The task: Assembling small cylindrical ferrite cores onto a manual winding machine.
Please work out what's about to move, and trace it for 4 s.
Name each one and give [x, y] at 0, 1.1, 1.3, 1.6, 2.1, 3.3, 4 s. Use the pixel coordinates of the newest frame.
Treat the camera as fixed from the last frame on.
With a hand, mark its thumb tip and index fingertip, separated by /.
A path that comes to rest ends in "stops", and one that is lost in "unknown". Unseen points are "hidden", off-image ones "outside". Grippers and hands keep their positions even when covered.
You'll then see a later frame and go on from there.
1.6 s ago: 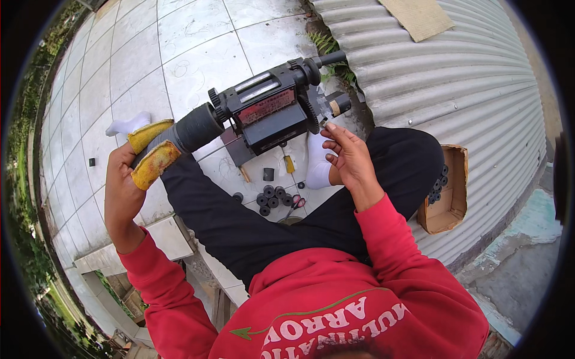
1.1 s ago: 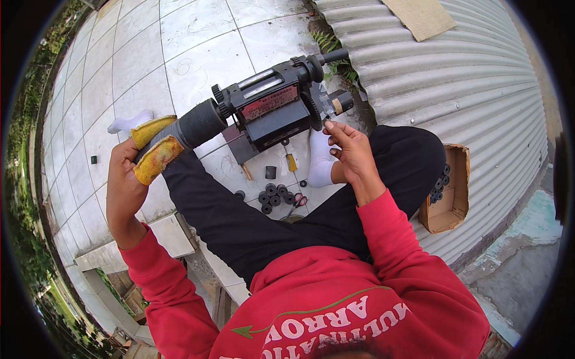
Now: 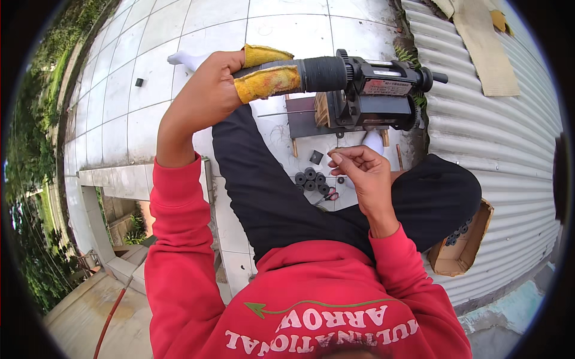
left hand: [274, 82]/[279, 70] [279, 77]/[284, 62] [285, 81]/[286, 58] [284, 76]/[290, 57] [285, 75]/[288, 59] [275, 128]/[288, 102] [274, 133]/[281, 115]
right hand: [337, 156]/[335, 152] [305, 135]/[303, 125] [309, 132]/[309, 119] [305, 134]/[297, 128] [307, 130]/[291, 120] [318, 126]/[296, 106] [303, 127]/[295, 107]

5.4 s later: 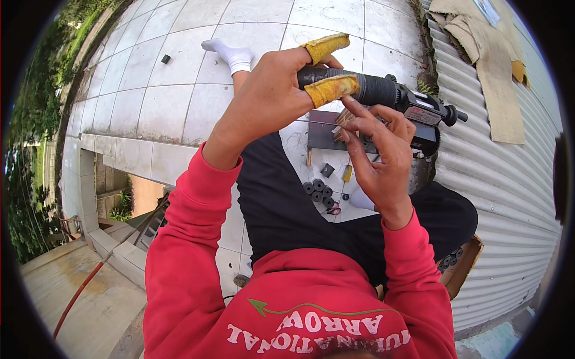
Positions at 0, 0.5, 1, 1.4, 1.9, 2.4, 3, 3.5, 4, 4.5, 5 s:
small spool of grey thread: hidden hidden hidden hidden hidden hidden [287, 175] [287, 175] [278, 163] [309, 173] [300, 168]
left hand: [335, 91]/[335, 54] [337, 87]/[330, 65] [341, 86]/[335, 63] [340, 86]/[334, 63] [336, 95]/[342, 62] [335, 96]/[342, 58] [317, 78]/[320, 45] [200, 32]/outside [164, 55]/[176, 29] [288, 184]/[282, 157] [295, 191]/[281, 161]
right hand: [347, 135]/[348, 127] [360, 127]/[364, 119] [356, 109]/[362, 103] [353, 103]/[364, 101] [359, 96]/[371, 98] [382, 106]/[393, 95] [375, 103]/[387, 78] [311, 184]/[305, 173] [279, 170]/[282, 159] [309, 196]/[309, 163] [315, 184]/[317, 164]

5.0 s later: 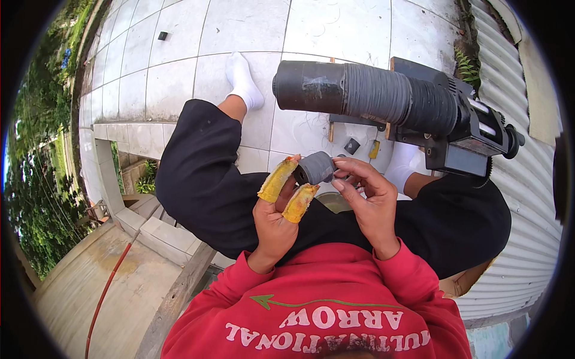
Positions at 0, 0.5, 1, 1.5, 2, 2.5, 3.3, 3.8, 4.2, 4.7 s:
small spool of grey thread: [315, 168] [322, 172] [322, 169] [313, 168] [319, 175] [321, 190] [310, 182] [291, 130] hidden hidden
left hand: [310, 196]/[293, 160] [319, 202]/[304, 169] [317, 194]/[306, 165] [309, 189]/[292, 157] [311, 197]/[292, 159] [294, 191]/[307, 163] [309, 196]/[303, 159] [276, 131]/[288, 126] [270, 98]/[280, 97] [278, 90]/[288, 87]
right hand: [333, 187]/[337, 163] [339, 180]/[339, 173] [340, 182]/[339, 178] [362, 170]/[365, 167] [357, 179]/[351, 168] [345, 190]/[342, 172] [327, 181]/[326, 171] [310, 142]/[306, 142] [290, 117]/[288, 118] [301, 116]/[300, 118]

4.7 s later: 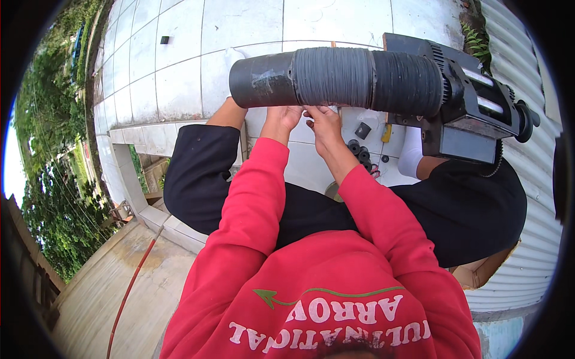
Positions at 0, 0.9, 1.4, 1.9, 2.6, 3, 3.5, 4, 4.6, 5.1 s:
small spool of grey thread: hidden [305, 79] [337, 75] [327, 87] stops
left hand: [280, 80]/[290, 75] [297, 87]/[306, 78] [325, 89]/[330, 79] [327, 129]/[322, 97] [344, 168]/[350, 147] [349, 147]/[345, 124] [342, 124]/[347, 109] [343, 124]/[343, 107] [348, 124]/[344, 106] [346, 128]/[343, 80]
right hand: [305, 104]/[304, 106] [328, 96]/[327, 96] [338, 98]/[338, 97] [349, 121]/[349, 117] [371, 167]/[376, 153] [445, 140]/[453, 103] [430, 50]/[416, 25] [420, 43]/[394, 10] [416, 36]/outside [390, 82]/[380, 30]

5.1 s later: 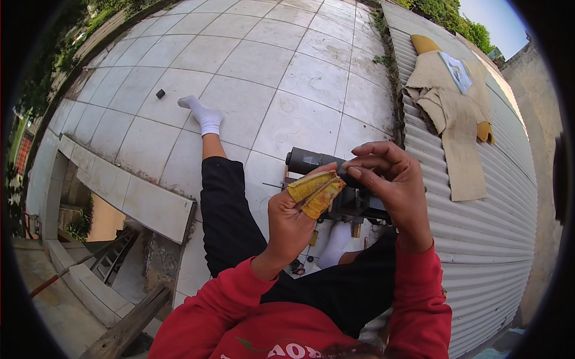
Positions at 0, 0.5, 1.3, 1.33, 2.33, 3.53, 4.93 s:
black hand-crank winding machine with drum: [368, 192] [368, 192] [368, 192] [368, 192] [368, 192] [368, 192] [381, 191]
left hand: [330, 192]/[332, 171] [332, 197]/[328, 174] [329, 197]/[328, 178] [329, 196]/[327, 178] [337, 203]/[338, 184] [328, 196]/[330, 183] [318, 218]/[320, 206]
right hand: [355, 170]/[354, 153] [350, 177]/[348, 161] [349, 181]/[348, 158] [348, 181]/[347, 159] [365, 155]/[367, 153] [340, 155]/[340, 152] [417, 201]/[420, 176]

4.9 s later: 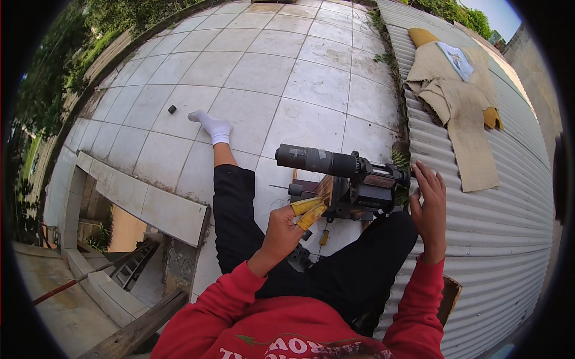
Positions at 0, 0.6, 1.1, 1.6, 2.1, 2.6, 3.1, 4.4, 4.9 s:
left hand: [317, 212]/[319, 201] [316, 197]/[319, 188] [313, 206]/[321, 194] [317, 204]/[323, 196] [314, 210]/[322, 196] [316, 204]/[321, 194] stops
right hand: [418, 190]/[416, 164] [403, 175]/[398, 164] [404, 217]/[403, 203] [410, 177]/[407, 157] [394, 204]/[395, 193] [413, 202]/[413, 190] [400, 181]/[397, 168] [397, 213]/[397, 200] [406, 174]/[404, 158]

